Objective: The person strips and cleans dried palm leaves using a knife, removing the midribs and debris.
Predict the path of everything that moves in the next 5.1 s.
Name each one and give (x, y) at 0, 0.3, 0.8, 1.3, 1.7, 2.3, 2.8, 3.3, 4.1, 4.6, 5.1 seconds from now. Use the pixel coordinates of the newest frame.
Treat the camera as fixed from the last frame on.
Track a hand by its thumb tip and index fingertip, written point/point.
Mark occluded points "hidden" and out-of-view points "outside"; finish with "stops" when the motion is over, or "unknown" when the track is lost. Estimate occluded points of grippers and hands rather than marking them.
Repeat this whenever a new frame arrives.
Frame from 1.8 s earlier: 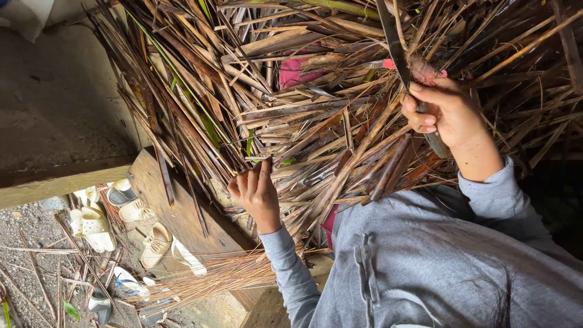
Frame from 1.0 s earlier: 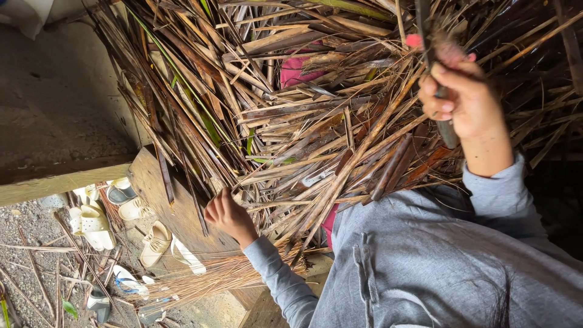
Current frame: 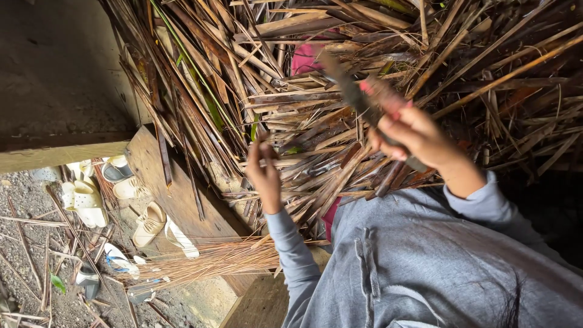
dark-bladed knife: (369, 113) (353, 144) (352, 152) (379, 105) (357, 150) (385, 104) (363, 138) (408, 85) (407, 87) (378, 115) (397, 91)
dried palm leaflet with thin midrib: (332, 105) (368, 76) (366, 82) (379, 87) (369, 83) (378, 97) (371, 82) (379, 101) (367, 113) (361, 104) (371, 101)
left hand: (268, 148)/(266, 138) (326, 143)/(329, 140) (341, 163)/(350, 164) (342, 161)/(354, 165) (335, 154)/(345, 158) (344, 158)/(348, 170) (337, 155)/(344, 154) (335, 165)/(340, 162) (303, 174)/(305, 163) (319, 151)/(320, 149) (316, 155)/(320, 157)
right hand: (381, 123)/(364, 92) (363, 150)/(343, 139) (373, 161)/(355, 162) (385, 113)/(371, 111) (370, 153)/(361, 163) (394, 116)/(380, 116) (374, 140)/(369, 154) (414, 105)/(402, 96) (417, 103)/(400, 88) (385, 121)/(374, 125) (404, 95)/(397, 102)

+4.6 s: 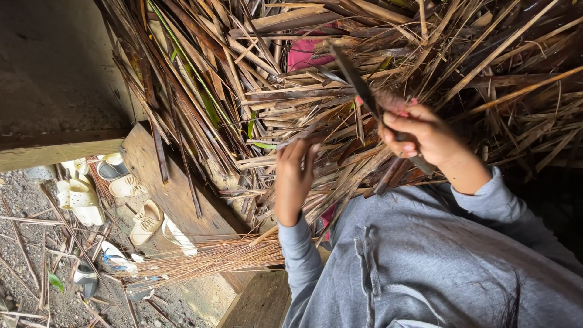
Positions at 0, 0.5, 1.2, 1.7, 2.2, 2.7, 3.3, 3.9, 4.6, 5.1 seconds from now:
dark-bladed knife: (377, 112) (397, 87) (354, 140) (427, 73) (363, 129) (400, 85) (353, 146) (401, 88) (398, 95) (378, 109)
dried palm leaflet with thin midrib: (360, 100) (370, 97) (364, 101) (367, 107) (363, 112) (359, 115) (372, 120) (366, 118) (336, 103) (349, 109)
left hand: (317, 148)/(318, 146) (314, 152)/(318, 154) (323, 149)/(327, 148) (311, 158)/(315, 163) (313, 157)/(319, 161) (302, 166)/(302, 177) (319, 153)/(326, 153) (313, 165)/(317, 160) (294, 162)/(297, 162) (299, 158)/(304, 151)
right hand: (384, 118)/(373, 122) (403, 91)/(397, 98) (362, 145)/(348, 146) (428, 74)/(418, 76) (371, 136)/(357, 136) (407, 99)/(395, 84) (366, 148)/(354, 151) (411, 103)/(390, 79) (406, 107)/(397, 103) (382, 116)/(365, 106)

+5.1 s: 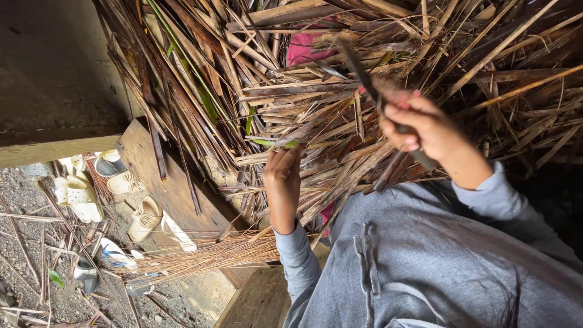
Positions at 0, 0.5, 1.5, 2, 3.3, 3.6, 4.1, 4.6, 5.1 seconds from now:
dark-bladed knife: (381, 105) (361, 131) (368, 131) (373, 120) (400, 77) (399, 74) (397, 76) (363, 126) (398, 65)
dried palm leaflet with thin midrib: (351, 105) (357, 108) (255, 79) (377, 88) (380, 98) (382, 92) (376, 98) (372, 85) (372, 84)
left hand: (299, 155)/(305, 148) (316, 154)/(320, 144) (237, 163)/(238, 149) (336, 154)/(346, 140) (347, 151)/(351, 159) (350, 152)/(350, 165) (341, 146)/(350, 152) (347, 142)/(354, 149) (355, 151)/(352, 165)
right hand: (385, 112)/(368, 101) (367, 132)/(354, 133) (379, 131)/(356, 129) (381, 124)/(367, 126) (406, 91)/(410, 104) (401, 81)/(404, 96) (403, 91)/(394, 95) (375, 130)/(367, 136) (409, 73)/(402, 81)

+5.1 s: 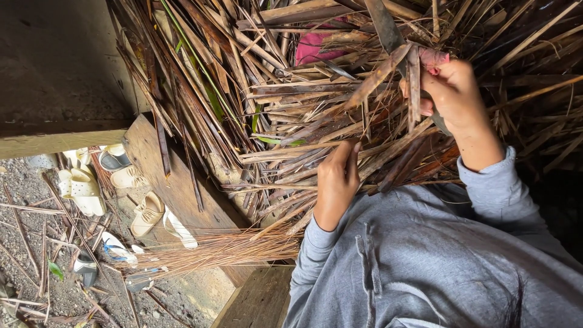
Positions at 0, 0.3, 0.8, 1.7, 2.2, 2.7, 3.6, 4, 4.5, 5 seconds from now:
dark-bladed knife: (404, 64) (482, 48) (364, 129) (373, 117) (414, 73) (423, 72) (437, 69) (414, 75) (403, 81) (392, 106)
dried palm leaflet with thin midrib: (378, 82) (337, 91) (377, 84) (374, 100) (379, 106) (199, 217) hidden hidden hidden hidden
long tan palm leaflet: hidden hidden hidden hidden hidden hidden hidden (192, 116) (95, 162) (267, 82)
left hand: (358, 149)/(355, 163) (321, 149)/(326, 151) (348, 137)/(356, 148) (349, 144)/(355, 148) (345, 154)/(349, 157) (195, 195)/(204, 186) (221, 159)/(214, 153) (219, 158)/(210, 146) (183, 229)/(162, 210) (288, 149)/(298, 130)
right hand: (415, 72)/(407, 80) (484, 55)/(495, 31) (374, 134)/(357, 133) (382, 123)/(366, 123) (426, 71)/(421, 60) unknown

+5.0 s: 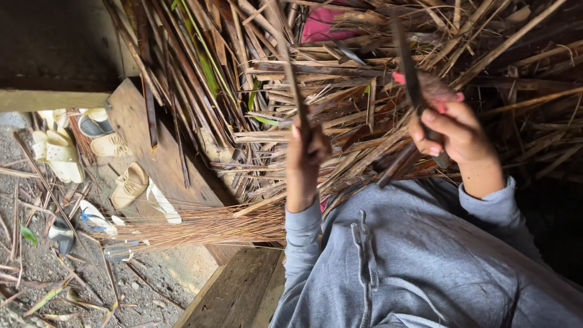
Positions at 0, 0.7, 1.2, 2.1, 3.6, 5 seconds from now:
dark-bladed knife: (416, 96) (374, 142) (370, 128) (474, 52) hidden (496, 57)
long tan palm leaflet: (285, 55) (400, 63) (414, 62) (430, 71) (338, 50) (385, 86)
left hand: (300, 131)/(313, 111) (367, 139)/(366, 152) (353, 139)/(356, 132) (314, 144)/(305, 135) (325, 121)/(336, 119) (277, 157)/(285, 159)
right hand: (423, 117)/(405, 75) (387, 148)/(370, 150) (378, 136)/(366, 137) (471, 58)/(472, 58) (556, 78)/(550, 54) (497, 55)/(502, 59)

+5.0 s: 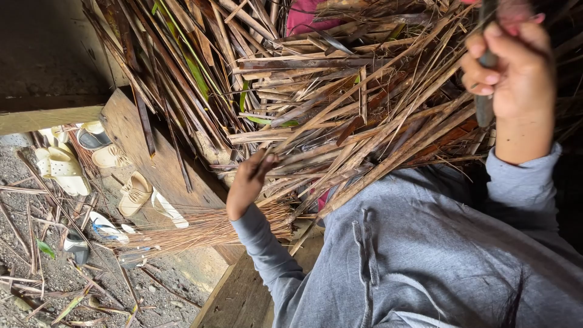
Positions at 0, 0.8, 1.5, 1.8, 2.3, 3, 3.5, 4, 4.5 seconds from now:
dark-bladed knife: (487, 36) (352, 122) (413, 60) (393, 82) (349, 134) (432, 57) (515, 53) (559, 78) (348, 121)
long tan palm leaflet: (373, 77) (377, 54) (377, 67) (368, 64) (386, 58) (385, 66) (368, 73) (382, 64) (369, 56)
left hand: (271, 159)/(280, 160) (335, 125)/(338, 128) (321, 138)/(327, 121) (325, 131)/(322, 118) (327, 124)/(335, 141) (322, 134)/(320, 154) (267, 143)/(273, 151) (245, 136)/(249, 129) (323, 123)/(332, 118)
right hand: (489, 34)/(494, 39) (360, 131)/(361, 146) (414, 51)/(406, 53) (396, 90)/(376, 68) (355, 140)/(362, 162) (428, 60)/(428, 75) (524, 13)/(527, 27) (521, 39)/(503, 24) (359, 131)/(352, 143)

